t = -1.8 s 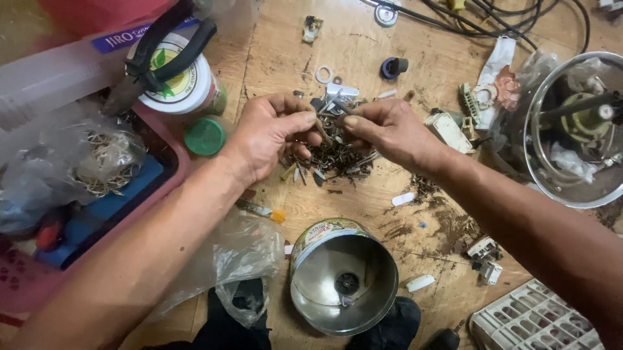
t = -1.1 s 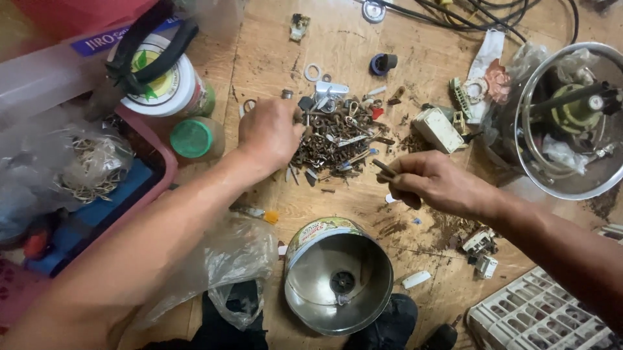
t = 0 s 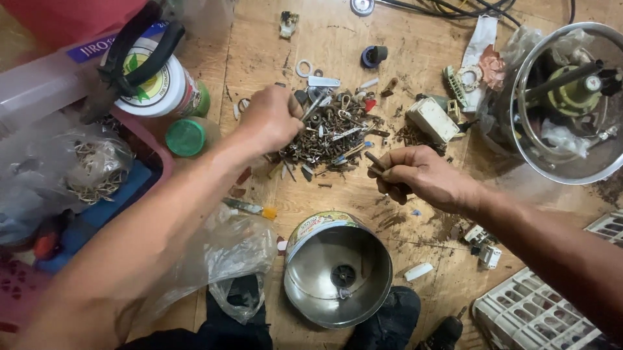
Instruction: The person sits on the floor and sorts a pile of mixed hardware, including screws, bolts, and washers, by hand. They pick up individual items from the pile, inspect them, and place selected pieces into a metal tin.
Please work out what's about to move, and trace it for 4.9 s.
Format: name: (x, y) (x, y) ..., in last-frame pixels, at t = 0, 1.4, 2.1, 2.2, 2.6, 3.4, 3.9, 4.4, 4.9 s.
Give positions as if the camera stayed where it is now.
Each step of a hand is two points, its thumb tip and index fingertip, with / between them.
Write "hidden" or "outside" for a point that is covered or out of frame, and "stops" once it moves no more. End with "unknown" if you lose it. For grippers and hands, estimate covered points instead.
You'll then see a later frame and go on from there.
bunch of dark drill bits: (379, 165) (403, 113) (396, 19) (394, 17) (402, 20) (408, 29) stops
left hand: (298, 129)/(301, 125) (317, 117)/(307, 73) (317, 115)/(304, 71) (318, 114)/(304, 72) (319, 114)/(306, 72) (325, 141)/(318, 107) (318, 151)/(313, 128) (288, 127)/(287, 93) (269, 115)/(279, 95)
right hand: (384, 175)/(377, 183) (394, 123)/(397, 142) (403, 29)/(406, 35) (403, 28)/(404, 32) (413, 28)/(416, 19) (363, 135)/(357, 123) (373, 133)/(370, 128) (367, 144)/(361, 134) (368, 145)/(365, 140)

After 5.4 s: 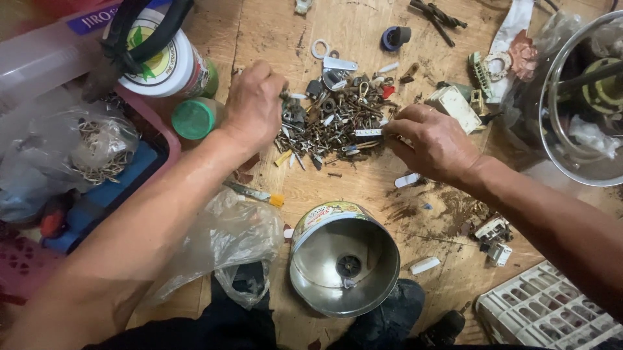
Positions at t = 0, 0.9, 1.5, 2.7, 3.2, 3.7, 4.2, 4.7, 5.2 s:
short metal socket bit: (284, 95) (346, 133) (427, 31) (417, 24) stops
small white LED strip with wires: (368, 132) (368, 132) (368, 132) hidden (366, 143) (371, 148) (379, 146) (386, 142) (386, 139)
left hand: (271, 94)/(281, 88) (344, 141)/(359, 108) (315, 140)/(317, 102) (320, 139)/(322, 122) (358, 140)/(356, 129) (362, 142)/(364, 128) (355, 118)/(356, 113) (346, 119)/(345, 112) (350, 123)/(345, 127)
right hand: (385, 140)/(383, 130) (352, 135)/(349, 117) (434, 32)/(435, 23) (394, 134)/(391, 132) (385, 148)/(381, 143) (383, 158)/(381, 143) (396, 159)/(392, 154) (400, 154)/(396, 145) (401, 151)/(396, 141)

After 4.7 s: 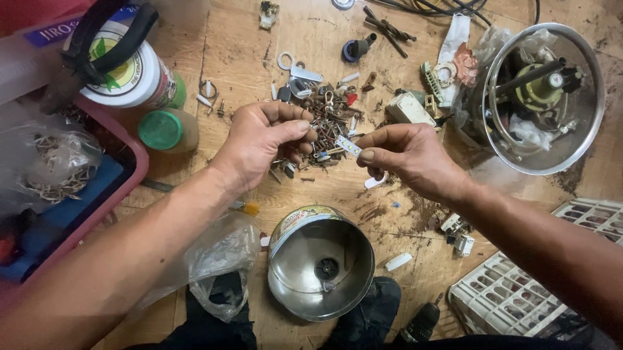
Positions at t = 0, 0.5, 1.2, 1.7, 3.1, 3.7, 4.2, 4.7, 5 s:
small white LED strip with wires: (349, 146) (349, 143) (346, 150) (343, 154) (334, 156) (332, 31) (375, 151) (239, 189) outside
left hand: (309, 125)/(309, 119) (313, 129)/(309, 134) (317, 143)/(313, 137) (323, 156)/(320, 145) (318, 153)/(317, 156) (309, 31)/(311, 26) (353, 138)/(352, 143) (212, 191)/(214, 190) outside
right hand: (362, 156)/(358, 148) (362, 153)/(357, 144) (361, 160)/(355, 148) (357, 164)/(352, 152) (352, 165)/(346, 155) (390, 159)/(384, 152) (402, 161)/(394, 145) (366, 199)/(357, 184) (321, 226)/(311, 207)

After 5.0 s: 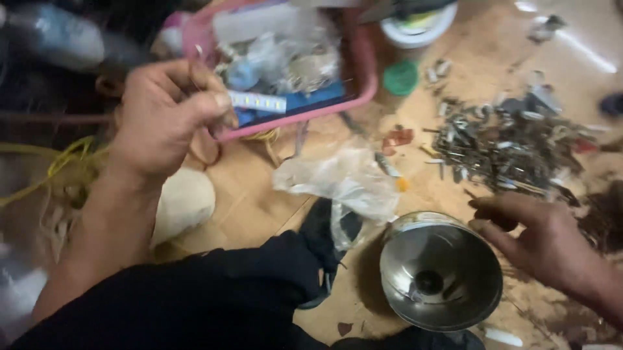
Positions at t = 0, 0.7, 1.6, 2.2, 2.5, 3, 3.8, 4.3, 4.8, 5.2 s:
small white LED strip with wires: (257, 102) (310, 174) (344, 114) hidden hidden hidden hidden hidden hidden hidden
clear plastic bag with handles: (341, 187) (343, 179) (359, 174) (364, 164) (368, 160) (371, 169) (424, 176) stops
long thin screw: hidden hidden hidden hidden hidden hidden hidden hidden (503, 166) (570, 222)
left hand: (234, 103)/(233, 104) (294, 170)/(293, 165) (316, 117)/(315, 115) (358, 184)/(353, 187) (362, 175)/(359, 171) (341, 183)/(333, 178) (433, 120)/(432, 119) (438, 124)/(442, 124) (459, 141)/(466, 142) (445, 119)/(452, 122)
right hand: (468, 226)/(466, 204) (381, 172)/(385, 161) (410, 176)/(416, 181) (418, 174)/(424, 181) (424, 174)/(424, 170) (510, 184)/(514, 166) (535, 211)/(535, 195) (524, 181)/(529, 164) (507, 178)/(500, 174) (564, 231)/(560, 237)

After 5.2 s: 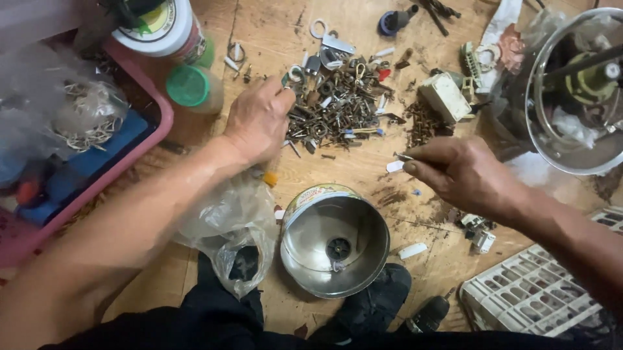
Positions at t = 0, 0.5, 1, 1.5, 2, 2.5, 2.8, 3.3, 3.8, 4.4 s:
long thin screw: (404, 157) (416, 142) (398, 167) (390, 178) (392, 190) (390, 195) (393, 194) (394, 198) stops
long thin screw: hidden hidden (382, 176) (381, 176) (390, 191) (389, 198) (391, 200) (391, 203) stops
left hand: (274, 113)/(280, 114) (331, 133)/(338, 127) (366, 175)/(374, 168) (377, 183)/(392, 173) (394, 193)/(399, 190) (397, 198)/(399, 200) (401, 200)/(400, 202) (394, 200)/(397, 204) (391, 205)/(399, 207) (389, 204)/(392, 206)
right hand: (403, 169)/(405, 173) (413, 155)/(401, 146) (400, 181)/(389, 173) (387, 188)/(375, 176) (383, 201)/(370, 186) (379, 203)/(364, 185) (382, 202)/(366, 184) (381, 205)/(365, 191) (382, 206)/(366, 200) (378, 208)/(363, 200)

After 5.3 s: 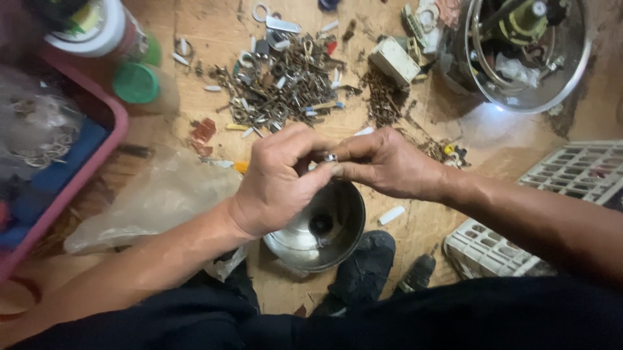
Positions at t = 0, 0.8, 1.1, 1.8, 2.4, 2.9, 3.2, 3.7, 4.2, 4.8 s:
long thin screw: (333, 157) (284, 2) outside outside stops
long thin screw: (328, 157) outside outside outside stops
brown cone grinding stone on a shank: hidden hidden hidden hidden hidden (272, 55) (269, 62) outside outside outside
round grinding wheel on a shank: hidden hidden hidden (273, 31) (273, 31) (273, 31) (273, 31) (273, 31) (270, 28) (282, 17)
left hand: (336, 161)/(335, 158) (262, 151)/(263, 143) (228, 142)/(221, 135) (253, 105)/(247, 89) (268, 81)/(262, 75) (263, 68)/(266, 49) (268, 63)/(264, 52) (234, 65)/(229, 49) (255, 52)/(237, 34) (252, 50)/(248, 43)
right hand: (331, 173)/(322, 166) (333, 63)/(334, 69) outside (295, 75)/(283, 62) (310, 91)/(301, 76) (280, 58)/(274, 49) (279, 54)/(274, 57) outside (276, 15)/(273, 8) (295, 19)/(295, 22)

